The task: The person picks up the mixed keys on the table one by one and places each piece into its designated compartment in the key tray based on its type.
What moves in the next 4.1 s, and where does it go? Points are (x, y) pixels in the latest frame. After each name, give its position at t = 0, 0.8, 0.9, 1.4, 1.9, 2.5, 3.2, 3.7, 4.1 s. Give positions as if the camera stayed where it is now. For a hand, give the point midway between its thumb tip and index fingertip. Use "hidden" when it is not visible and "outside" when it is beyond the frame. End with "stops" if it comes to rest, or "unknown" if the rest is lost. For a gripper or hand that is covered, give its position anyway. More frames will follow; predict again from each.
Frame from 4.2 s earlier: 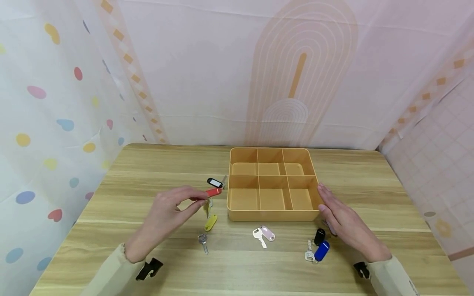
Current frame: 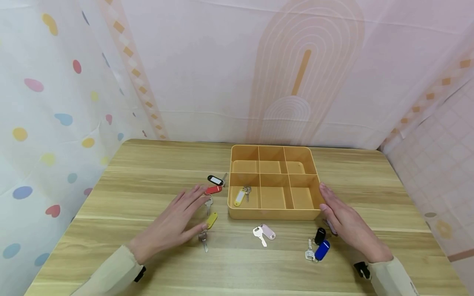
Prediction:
key with yellow tag: (209, 227) (209, 227) (209, 227) (209, 227) (207, 230) (208, 231) (212, 227) (221, 221) (227, 216)
left hand: (198, 210) (197, 222) (197, 222) (196, 227) (195, 229) (196, 231) (200, 226) (211, 215) (217, 211)

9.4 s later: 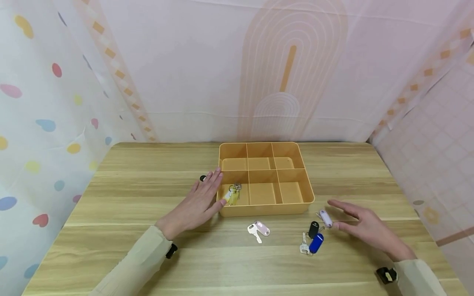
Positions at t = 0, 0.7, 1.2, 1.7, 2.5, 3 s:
right hand: (318, 210) (317, 221) (316, 221) (316, 221) (319, 222) (324, 213)

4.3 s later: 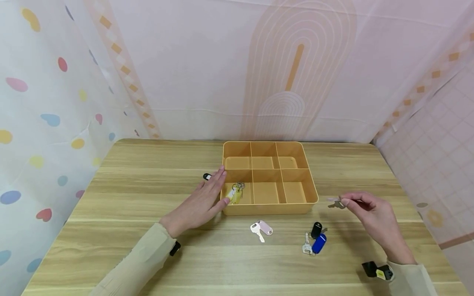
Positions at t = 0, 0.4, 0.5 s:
right hand: (330, 198) (323, 194) (321, 193)

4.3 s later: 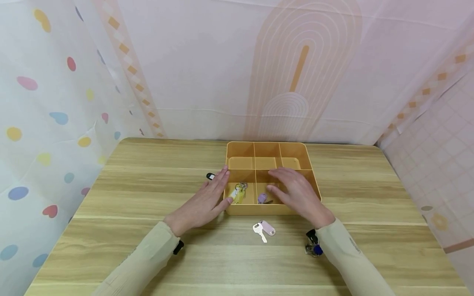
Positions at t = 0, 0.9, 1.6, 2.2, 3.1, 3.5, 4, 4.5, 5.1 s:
key with pale pink tag: (264, 229) (264, 229) (264, 229) (264, 229) (263, 237) (266, 238) (270, 232) (272, 229) (283, 218)
right hand: (257, 180) (265, 204) (253, 220) (248, 223) (252, 227) (254, 228) (260, 222) (263, 218) (272, 209)

